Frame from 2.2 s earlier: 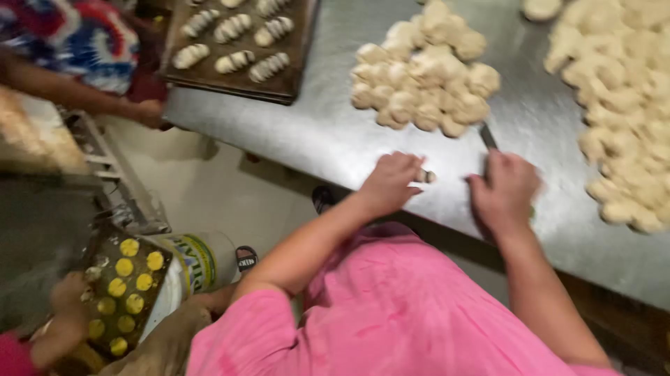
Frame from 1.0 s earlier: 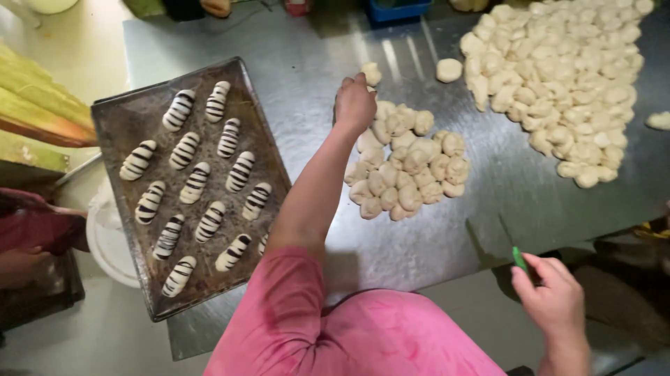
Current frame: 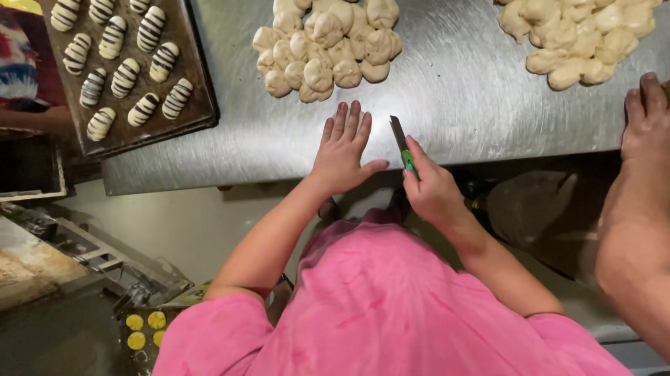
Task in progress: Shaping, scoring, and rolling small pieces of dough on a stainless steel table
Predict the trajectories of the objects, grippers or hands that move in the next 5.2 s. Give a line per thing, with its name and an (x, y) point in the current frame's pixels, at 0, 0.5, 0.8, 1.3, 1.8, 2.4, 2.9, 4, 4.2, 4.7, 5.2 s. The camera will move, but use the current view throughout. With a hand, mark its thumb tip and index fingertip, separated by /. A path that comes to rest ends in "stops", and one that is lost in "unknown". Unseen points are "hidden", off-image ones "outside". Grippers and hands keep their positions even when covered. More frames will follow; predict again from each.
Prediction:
green-handled knife: (405, 155) (372, 157) (362, 154) (350, 143) (347, 153) (419, 105) stops
baking tray of striped rolls: (126, 63) (126, 63) (126, 63) (126, 63) (126, 63) (126, 63) (126, 63) (126, 63) (126, 63) (141, 53) (97, 41)
striped dough roll: (65, 13) (65, 13) (65, 13) (65, 13) (65, 13) (65, 13) (65, 13) (65, 13) (65, 13) (81, 17) outside
small dough piece: (349, 125) (350, 126) (349, 128) (349, 128) (348, 129) (345, 132) (342, 143) outside outside outside outside
left hand: (387, 165)/(367, 115) (351, 157)/(345, 122) (341, 156)/(340, 125) (342, 158)/(338, 130) (337, 154)/(337, 135) (344, 133)/(343, 122) (351, 164)/(340, 134) outside outside (100, 148)/(98, 138) (48, 149)/(50, 115)
right hand: (407, 171)/(407, 135) (376, 193)/(374, 158) (366, 192)/(360, 155) (350, 178)/(343, 142) (351, 193)/(345, 156) (347, 135)/(348, 122) (343, 161)/(348, 137) (329, 122)/(337, 105) (243, 127)/(246, 108) (224, 119)/(225, 111) (165, 99)/(152, 56)

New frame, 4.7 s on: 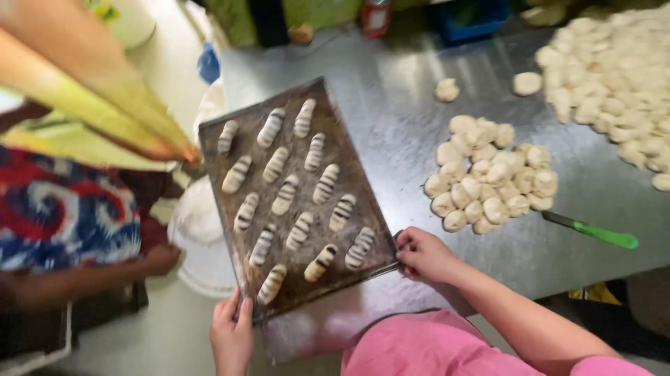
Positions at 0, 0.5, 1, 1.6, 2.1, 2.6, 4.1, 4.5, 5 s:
green-handled knife: (590, 229) (590, 229) (590, 229) (590, 229) (581, 227) (597, 251) (615, 297) (630, 266) (616, 260)
baking tray of striped rolls: (296, 201) (309, 207) (582, 144) (584, 25) hidden hidden hidden hidden hidden
striped dough roll: (237, 174) (232, 171) (457, 85) hidden hidden hidden hidden hidden hidden
small dough piece: (227, 137) (241, 141) (494, 25) hidden hidden hidden hidden hidden hidden
small dough piece: (447, 90) (447, 90) (447, 90) (447, 90) (440, 87) (536, 223) (538, 248) (563, 232) (561, 249)
left hand: (248, 303)/(239, 290) (237, 324)/(225, 281) (473, 298)/(431, 248) (467, 65)/(458, 39) (441, 84)/(421, 86) (540, 231)/(529, 210) (537, 240)/(535, 236) (548, 230)/(553, 202) (553, 247)/(554, 231)
right hand: (398, 256)/(400, 249) (406, 258)/(376, 216) outside/(658, 199) outside/(659, 33) (599, 252)/(607, 228) (612, 273)/(617, 255) (617, 316)/(619, 308) (646, 289)/(634, 274) (630, 279)/(623, 267)

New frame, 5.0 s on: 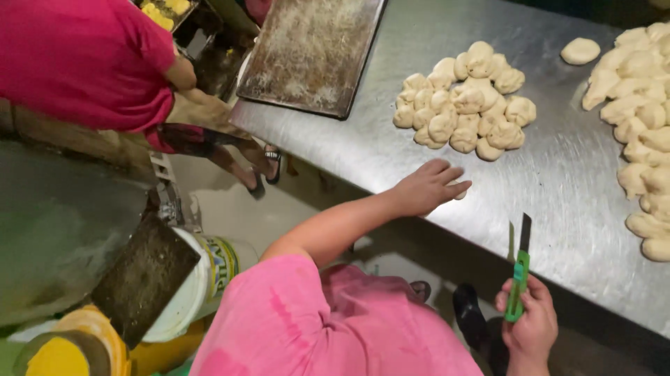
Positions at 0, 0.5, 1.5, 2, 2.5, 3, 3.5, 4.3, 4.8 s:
green-handled knife: (520, 267) (485, 258) (492, 247) (451, 223) (443, 222) (441, 205) (427, 209) (508, 182) (548, 184)
small dough piece: (459, 193) hidden hidden (452, 187) (452, 192) (452, 192) (450, 190) (447, 190) (434, 205)
left hand: (459, 195)/(470, 183) (442, 221)/(464, 187) (441, 221)/(464, 189) (434, 200)/(450, 177) (436, 201)/(450, 182) (432, 197)/(442, 184) (426, 190)/(428, 186) (433, 183)/(440, 173) (428, 210)/(434, 192)
right hand: (519, 293)/(523, 279) (474, 277)/(486, 261) (481, 265)/(510, 239) (439, 258)/(457, 231) (428, 255)/(445, 228) (425, 237)/(443, 211) (408, 252)/(428, 221) (493, 206)/(495, 194) (437, 215)/(442, 203)

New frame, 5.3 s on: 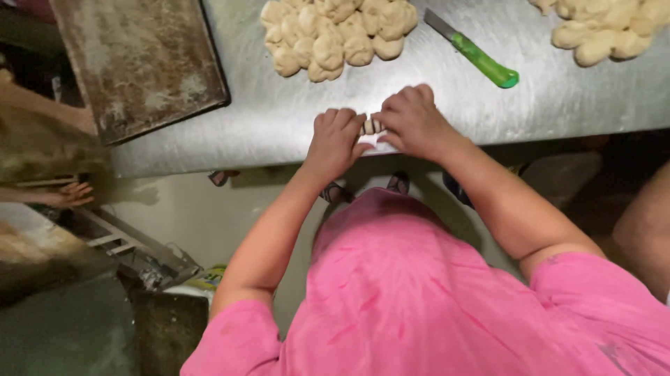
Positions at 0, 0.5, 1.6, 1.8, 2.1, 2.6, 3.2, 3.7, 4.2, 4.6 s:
green-handled knife: (472, 50) (456, 44) (486, 129) (478, 137) (503, 159) (510, 150) (440, 164) (388, 152) (366, 122) (362, 124)
small dough piece: (372, 125) (384, 122) outside stops
small dough piece: outside outside outside outside outside (368, 127) (380, 122) (363, 120) (355, 118) (362, 119)
left hand: (374, 149)/(366, 118) (385, 139)/(378, 125) outside outside outside (376, 121)/(358, 92) (393, 148)/(382, 107) (364, 136)/(361, 114) (347, 128)/(350, 114) (352, 137)/(353, 117)
right hand: (373, 143)/(379, 121) (432, 74)/(453, 34) (490, 135)/(494, 128) (483, 141)/(487, 135) (512, 162)/(514, 156) (522, 147)/(521, 139) (435, 182)/(458, 148) (391, 196)/(390, 157) (369, 163)/(367, 125) (363, 158)/(363, 120)

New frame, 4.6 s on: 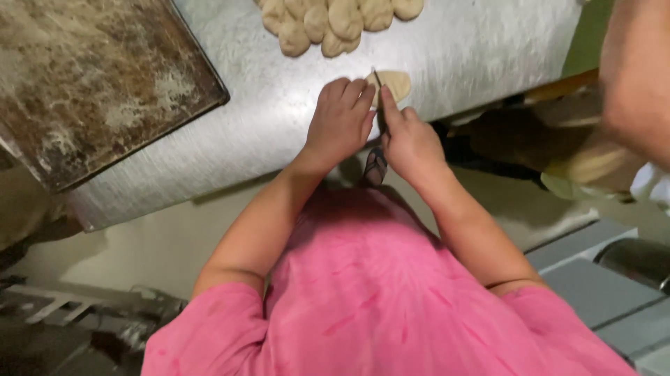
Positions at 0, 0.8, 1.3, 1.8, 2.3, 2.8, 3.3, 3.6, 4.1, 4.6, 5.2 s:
green-handled knife: (380, 94) (431, 57) (478, 34) (478, 34) (464, 29) (470, 74) (503, 131) (531, 143) (523, 143) (482, 129) (395, 93)
small dough piece: (389, 87) (385, 87) (397, 115) (381, 90) (410, 85) outside outside stops
small dough piece: outside outside outside outside outside outside outside outside (402, 64) (389, 70) (376, 77)
left hand: (375, 110)/(374, 86) (361, 106)/(363, 87) (396, 131)/(387, 109) (364, 92)/(361, 96) (396, 99)/(398, 101) outside outside outside (400, 89)/(385, 54) (404, 116)/(391, 70) (382, 116)/(371, 75)
right hand: (388, 131)/(383, 88) (440, 95)/(434, 59) (409, 133)/(395, 103) (390, 92)/(392, 84) (456, 53)/(470, 10) (470, 86)/(479, 71) (500, 140)/(511, 128) (530, 151)/(541, 138) (524, 151)/(527, 135) (484, 148)/(491, 116) (408, 131)/(399, 93)

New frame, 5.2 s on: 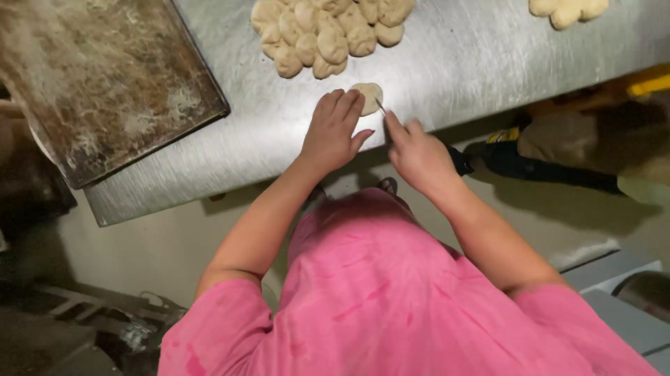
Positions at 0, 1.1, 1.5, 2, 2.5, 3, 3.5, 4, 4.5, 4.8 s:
green-handled knife: (384, 113) (374, 124) (377, 130) (446, 76) (446, 76) (435, 67) (442, 88) (444, 113) (470, 138) (476, 120)
small dough piece: (365, 98) (363, 100) (363, 97) (357, 99) (364, 116) (360, 102) outside outside stops
small dough piece: outside outside outside outside outside outside outside outside outside (377, 97)
left hand: (373, 133)/(364, 97) (358, 130)/(355, 109) (357, 128)/(355, 115) (360, 102)/(350, 85) (369, 126)/(353, 102) (374, 120)/(345, 87) (142, 2)/outside outside outside (385, 107)/(370, 84)
right hand: (395, 147)/(386, 113) (384, 164)/(375, 126) (388, 171)/(381, 135) (362, 108)/(354, 87) (367, 126)/(365, 103) (392, 107)/(392, 69) (443, 90)/(442, 74) (441, 110)/(442, 97) (483, 147)/(479, 136) (492, 130)/(485, 120)

